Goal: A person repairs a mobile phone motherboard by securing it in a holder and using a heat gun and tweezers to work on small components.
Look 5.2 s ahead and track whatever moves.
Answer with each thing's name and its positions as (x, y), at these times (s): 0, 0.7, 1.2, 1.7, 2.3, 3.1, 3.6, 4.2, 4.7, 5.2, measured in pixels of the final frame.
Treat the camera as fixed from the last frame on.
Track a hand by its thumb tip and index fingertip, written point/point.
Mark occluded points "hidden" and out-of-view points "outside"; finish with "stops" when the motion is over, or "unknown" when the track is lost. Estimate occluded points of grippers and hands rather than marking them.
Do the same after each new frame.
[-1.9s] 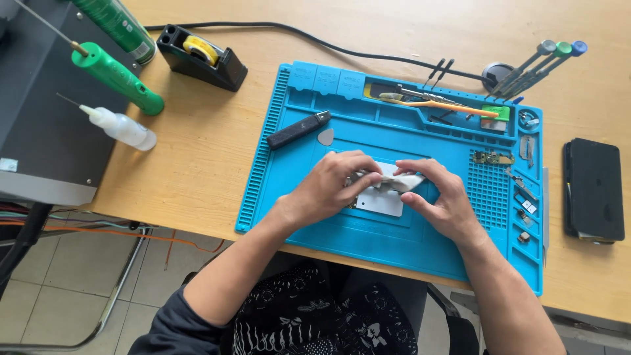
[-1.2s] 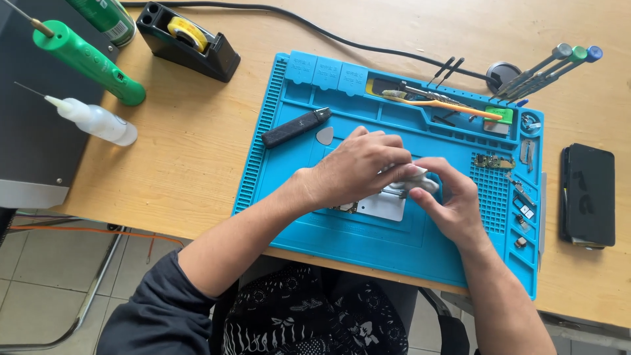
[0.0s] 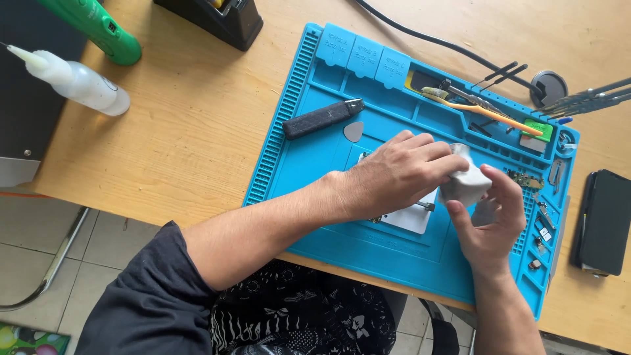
grey-white cleaning cloth: (467, 180) (441, 196) (453, 193) (450, 181) (468, 191) (406, 197) (406, 189) stops
silver circuit board holder: (406, 211) (406, 211) (406, 211) (406, 211) (406, 211) (395, 197) (389, 194) stops
left hand: (442, 174)/(461, 169) (450, 189)/(470, 160) (453, 193)/(466, 169) (456, 164)/(449, 169) (458, 204)/(463, 186) (413, 102)/(410, 91) (410, 98)/(403, 93) (401, 100)/(400, 111) (405, 114)/(409, 121) (406, 116)/(410, 125)
right hand: (453, 203)/(487, 170) (464, 193)/(468, 182) (496, 189)/(492, 178) (465, 192)/(468, 184) (476, 194)/(460, 194) (409, 212)/(408, 198) (409, 201)/(408, 195) (408, 196)/(418, 208) (415, 199)/(412, 207) (411, 194)/(414, 193)

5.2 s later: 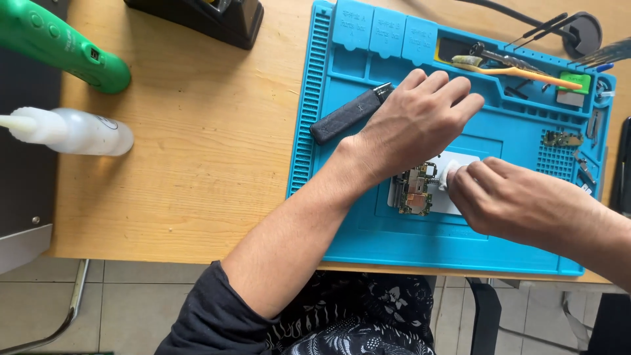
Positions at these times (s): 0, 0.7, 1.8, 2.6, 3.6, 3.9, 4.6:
grey-white cleaning cloth: (451, 173) hidden (450, 180) (481, 158) stops
black stick-shaped device with metal tip: (350, 114) (350, 114) (350, 114) (378, 116) hidden hidden hidden
left hand: (459, 100)/(463, 110) (448, 108)/(458, 120) (438, 102)/(462, 102) (428, 152)/(432, 122) (615, 287)/(598, 279) outside (430, 81)/(435, 78)
right hand: (465, 182)/(467, 180) (466, 186)/(472, 192) (472, 195)/(475, 199) (627, 245)/outside (558, 323)/(571, 309) (568, 319)/(579, 299) (602, 289)/(615, 288)

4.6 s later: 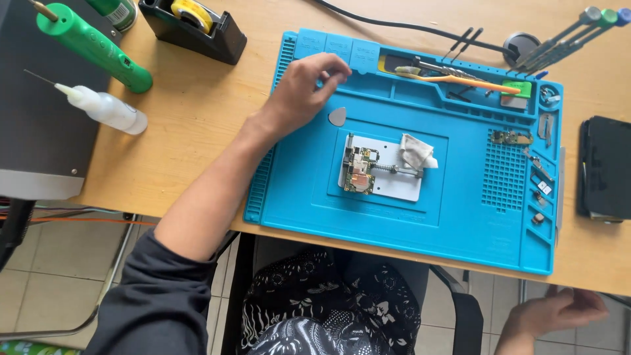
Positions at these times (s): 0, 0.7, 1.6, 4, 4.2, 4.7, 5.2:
grey-white cleaning cloth: (417, 153) (417, 153) (417, 153) (417, 153) (417, 153) (417, 153) (422, 133)
silver circuit board holder: (384, 169) (375, 164) (386, 163) (381, 192) (381, 192) (402, 180) (405, 161)
phone motherboard: (361, 170) (359, 174) (371, 175) (368, 173) (368, 173) (368, 173) (375, 162)
left hand: (343, 79)/(349, 77) (341, 73)/(341, 69) (346, 76)/(346, 75) (374, 320)/(394, 320) outside unknown
right hand: (574, 296)/(585, 294) (344, 194)/(345, 143) (358, 190)/(364, 147) (447, 148)/(444, 146) (452, 158)/(452, 154) (423, 181)/(422, 167) (422, 155)/(425, 155)

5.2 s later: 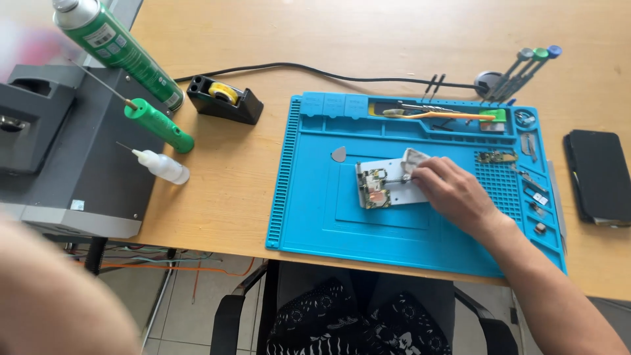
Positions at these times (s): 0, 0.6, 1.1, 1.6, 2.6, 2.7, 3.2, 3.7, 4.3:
grey-white cleaning cloth: (413, 161) (415, 154) (414, 148) (414, 150) (413, 150) (413, 150) hidden hidden (413, 160)
silver circuit board holder: (394, 182) (393, 162) (390, 156) (388, 158) (389, 159) (390, 160) (390, 165) (394, 170) (395, 168)
phone motherboard: (375, 188) (375, 172) stops
black heat gun with hose: hidden (307, 121) (292, 122) (288, 117) (289, 115) (287, 115) (298, 102) (303, 114) (302, 124)
right hand: (414, 178)/(416, 177) (409, 141)/(410, 136) (400, 153)/(401, 148) (399, 154)/(401, 152) (392, 162)/(401, 155) (387, 168)/(403, 159) (396, 168)/(400, 167) (395, 167)/(401, 160) (565, 203)/(569, 191)

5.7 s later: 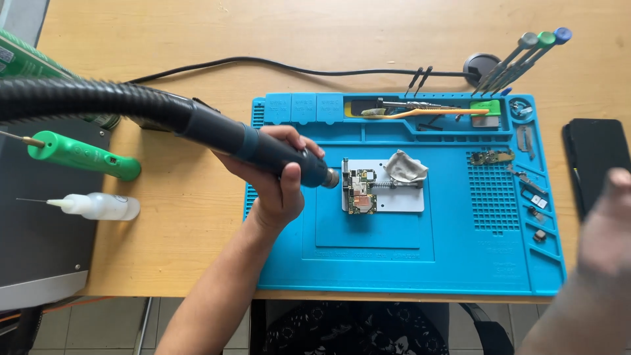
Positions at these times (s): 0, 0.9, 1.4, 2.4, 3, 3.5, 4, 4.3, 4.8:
black heat gun with hose: (258, 148) (249, 196) (252, 183) (260, 175) (265, 175) (268, 180) (267, 182) (262, 177) (257, 172)
long metal tweezers: hidden (413, 183) (420, 187) (428, 211) (432, 213) (430, 211) (430, 212) (432, 208) (421, 211)
left hand: (293, 164)/(216, 130) (304, 192)/(308, 169) (305, 187)/(311, 168) (310, 186)/(317, 166) (311, 187)/(318, 166) (314, 189)/(322, 170) (313, 191)/(323, 172) (311, 188)/(318, 168) (309, 182)/(317, 163)
right hand: outside (387, 172)/(374, 167) (401, 186)/(383, 168) (382, 205)/(379, 207) (380, 205)/(378, 208) (381, 204)/(377, 207) (381, 202)/(377, 206) (383, 198)/(381, 198) (373, 203)/(371, 203)

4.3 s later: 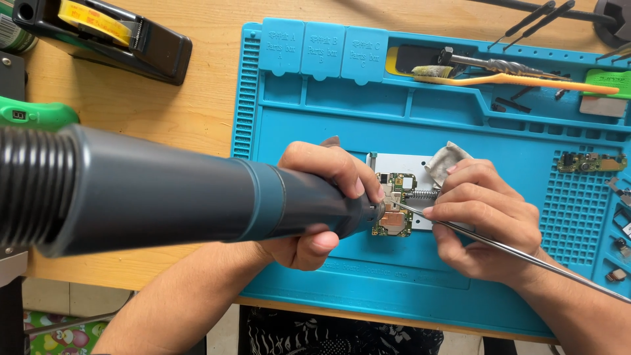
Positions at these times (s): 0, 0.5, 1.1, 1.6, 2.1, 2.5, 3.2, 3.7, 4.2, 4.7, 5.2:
black heat gun with hose: (246, 200) (238, 194) (244, 193) (244, 194) (245, 192) (248, 191) (247, 191) (219, 181) (225, 161) (253, 182) (241, 167)
long metal tweezers: (511, 250) (491, 251) (489, 254) (492, 251) (491, 250) (491, 250) (509, 244) (496, 224) (527, 209) stops
left hand: (334, 238)/(348, 184) (332, 232)/(347, 177) (331, 236)/(343, 177) (333, 235)/(347, 178) (332, 235)/(344, 177) (333, 235)/(347, 176) (333, 233)/(345, 175) (319, 218)/(337, 152) (322, 213)/(328, 145) (333, 215)/(345, 156) (325, 212)/(283, 163)
right hand: (432, 214)/(429, 215) (416, 219)/(414, 220) (416, 221)/(413, 221) (418, 216)/(414, 217) (417, 217)/(414, 219) (416, 218)/(414, 220) (432, 214)/(428, 210) (436, 204)/(440, 190) (463, 199)/(449, 186) (456, 202)/(443, 188) (454, 204)/(442, 188)

